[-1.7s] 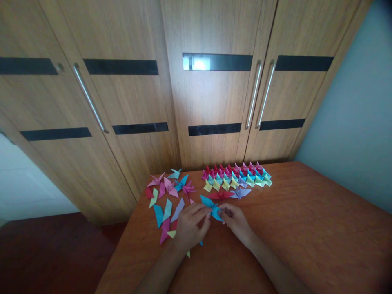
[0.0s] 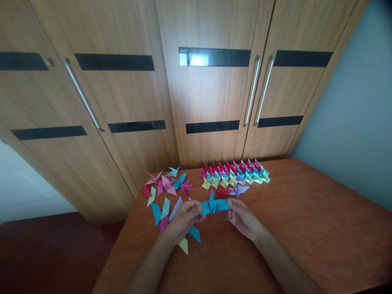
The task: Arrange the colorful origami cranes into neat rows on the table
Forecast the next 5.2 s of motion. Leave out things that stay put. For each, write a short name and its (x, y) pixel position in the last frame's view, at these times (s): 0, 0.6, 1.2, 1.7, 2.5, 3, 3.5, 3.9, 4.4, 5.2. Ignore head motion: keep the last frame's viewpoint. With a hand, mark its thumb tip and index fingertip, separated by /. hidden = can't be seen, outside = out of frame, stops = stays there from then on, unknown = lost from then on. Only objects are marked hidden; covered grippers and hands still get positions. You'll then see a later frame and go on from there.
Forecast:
blue origami crane: (213, 207) (210, 201) (231, 200) (257, 194) (252, 188) stops
left hand: (203, 208)/(203, 212) (202, 202)/(201, 210) (206, 206)/(207, 215) (208, 207)/(208, 215) (208, 208)/(208, 216) (208, 207)/(208, 215) (208, 207)/(208, 215) (205, 206)/(206, 213) (173, 192)/(174, 191) (168, 184)/(169, 181)
right hand: (228, 202)/(228, 207) (230, 198)/(231, 207) (236, 205)/(236, 208) (263, 196)/(266, 200) (255, 189)/(259, 194) (255, 189)/(259, 193) (255, 190)/(258, 193) (256, 189)/(260, 192) (220, 205)/(223, 213) (219, 211)/(222, 219)

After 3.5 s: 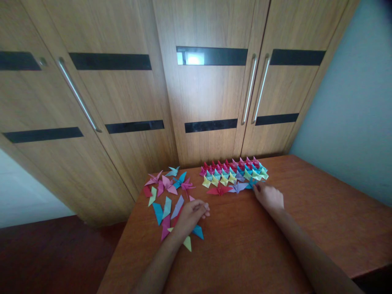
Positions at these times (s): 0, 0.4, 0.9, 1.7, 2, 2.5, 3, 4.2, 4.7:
light pink origami crane: (168, 185) (168, 185) (168, 185) (172, 180) (211, 195) (218, 206) (219, 209) (218, 199) (250, 182)
left hand: (209, 205)/(209, 212) (207, 203)/(208, 210) (174, 191)/(175, 190) (169, 183)/(169, 180) (205, 196)/(209, 193) (210, 203)/(209, 193) (216, 211)/(217, 216) (213, 205)/(214, 212) (217, 211)/(218, 214)
right hand: (255, 186)/(258, 189) (255, 185)/(260, 188) (221, 202)/(224, 210) (220, 208)/(223, 216) (229, 199)/(219, 206) (222, 208)/(221, 212) (228, 205)/(228, 210) (224, 204)/(223, 205) (257, 188)/(256, 188)

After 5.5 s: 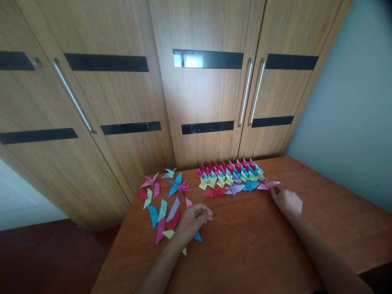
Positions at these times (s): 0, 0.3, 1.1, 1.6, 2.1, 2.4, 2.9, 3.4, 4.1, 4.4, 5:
blue origami crane: (175, 185) (175, 185) (175, 185) (175, 185) (178, 182) (180, 179) (174, 181) (198, 191) (214, 212) (212, 214) (216, 211)
left hand: (211, 212)/(212, 216) (210, 212)/(211, 216) (211, 212)/(211, 215) (191, 199)/(193, 202) (174, 189)/(173, 182) (177, 183)/(176, 181) (173, 182)/(174, 183) (193, 194)/(196, 195) (211, 217)/(213, 208) (207, 214)/(210, 216) (209, 213)/(209, 218)
right hand: (271, 189)/(274, 191) (270, 187)/(272, 190) (268, 186)/(271, 189) (216, 206)/(216, 212) (214, 210)/(215, 216) (214, 209)/(215, 215) (214, 208)/(215, 215) (215, 207)/(215, 212) (220, 205)/(218, 204) (216, 213)/(216, 212) (226, 206)/(225, 209)

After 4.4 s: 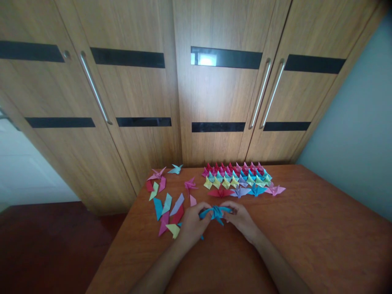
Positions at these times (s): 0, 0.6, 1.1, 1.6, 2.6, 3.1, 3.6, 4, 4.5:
blue origami crane: (216, 212) (221, 210) (217, 201) (235, 199) (279, 198) stops
left hand: (211, 213)/(214, 215) (214, 211)/(213, 217) (208, 204)/(206, 211) (214, 211)/(214, 217) (214, 213)/(214, 219) (214, 214)/(215, 219) (213, 214)/(215, 219) (207, 206)/(208, 211) (188, 188)/(186, 190)
right hand: (220, 212)/(220, 211) (231, 207)/(230, 210) (237, 197)/(236, 200) (240, 206)/(239, 208) (284, 203)/(286, 207) (282, 202)/(284, 205) (282, 201)/(285, 205) (240, 200)/(240, 203) (222, 209)/(223, 214)

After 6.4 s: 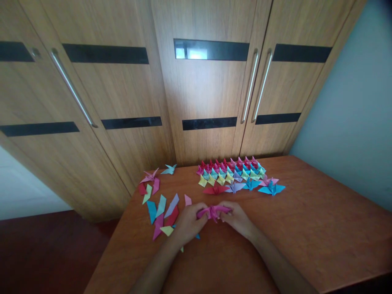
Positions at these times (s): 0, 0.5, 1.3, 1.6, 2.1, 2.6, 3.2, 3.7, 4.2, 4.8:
magenta origami crane: (214, 212) (216, 210) (209, 198) (212, 204) (228, 204) (251, 194) stops
left hand: (207, 215)/(210, 219) (210, 209)/(213, 216) (204, 202)/(203, 210) (208, 208)/(208, 215) (210, 208)/(211, 218) (211, 209)/(211, 217) (210, 211)/(211, 217) (210, 211)/(211, 217) (210, 212)/(211, 217) (194, 199)/(195, 203)
right hand: (215, 213)/(215, 215) (224, 206)/(223, 212) (220, 207)/(220, 209) (220, 210)/(218, 212) (236, 211)/(233, 212) (259, 199)/(258, 198) (256, 194)/(255, 194) (255, 194)/(256, 195) (255, 196)/(257, 197) (210, 206)/(212, 211)

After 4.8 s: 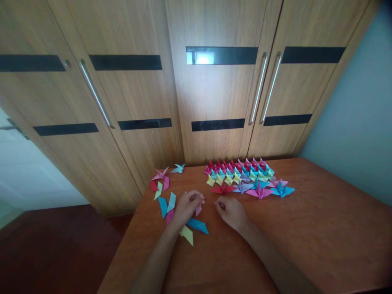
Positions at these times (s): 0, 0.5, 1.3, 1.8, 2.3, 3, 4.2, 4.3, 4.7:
pale mint origami crane: (179, 168) (180, 168) (204, 188) (216, 200) (217, 204) (216, 201) (235, 201) (237, 200) (235, 197)
left hand: (203, 196)/(204, 200) (180, 174)/(177, 169) (197, 187)/(197, 182) (211, 204)/(212, 197) (214, 209)/(214, 213) (206, 205)/(204, 209) (217, 205)/(216, 213) stops
right hand: (218, 203)/(219, 209) (218, 204)/(219, 211) (225, 194)/(220, 200) (220, 201)/(219, 205) (223, 206)/(222, 208) (232, 197)/(233, 202) (241, 206)/(242, 208) (244, 204)/(245, 208) (243, 200)/(245, 204)

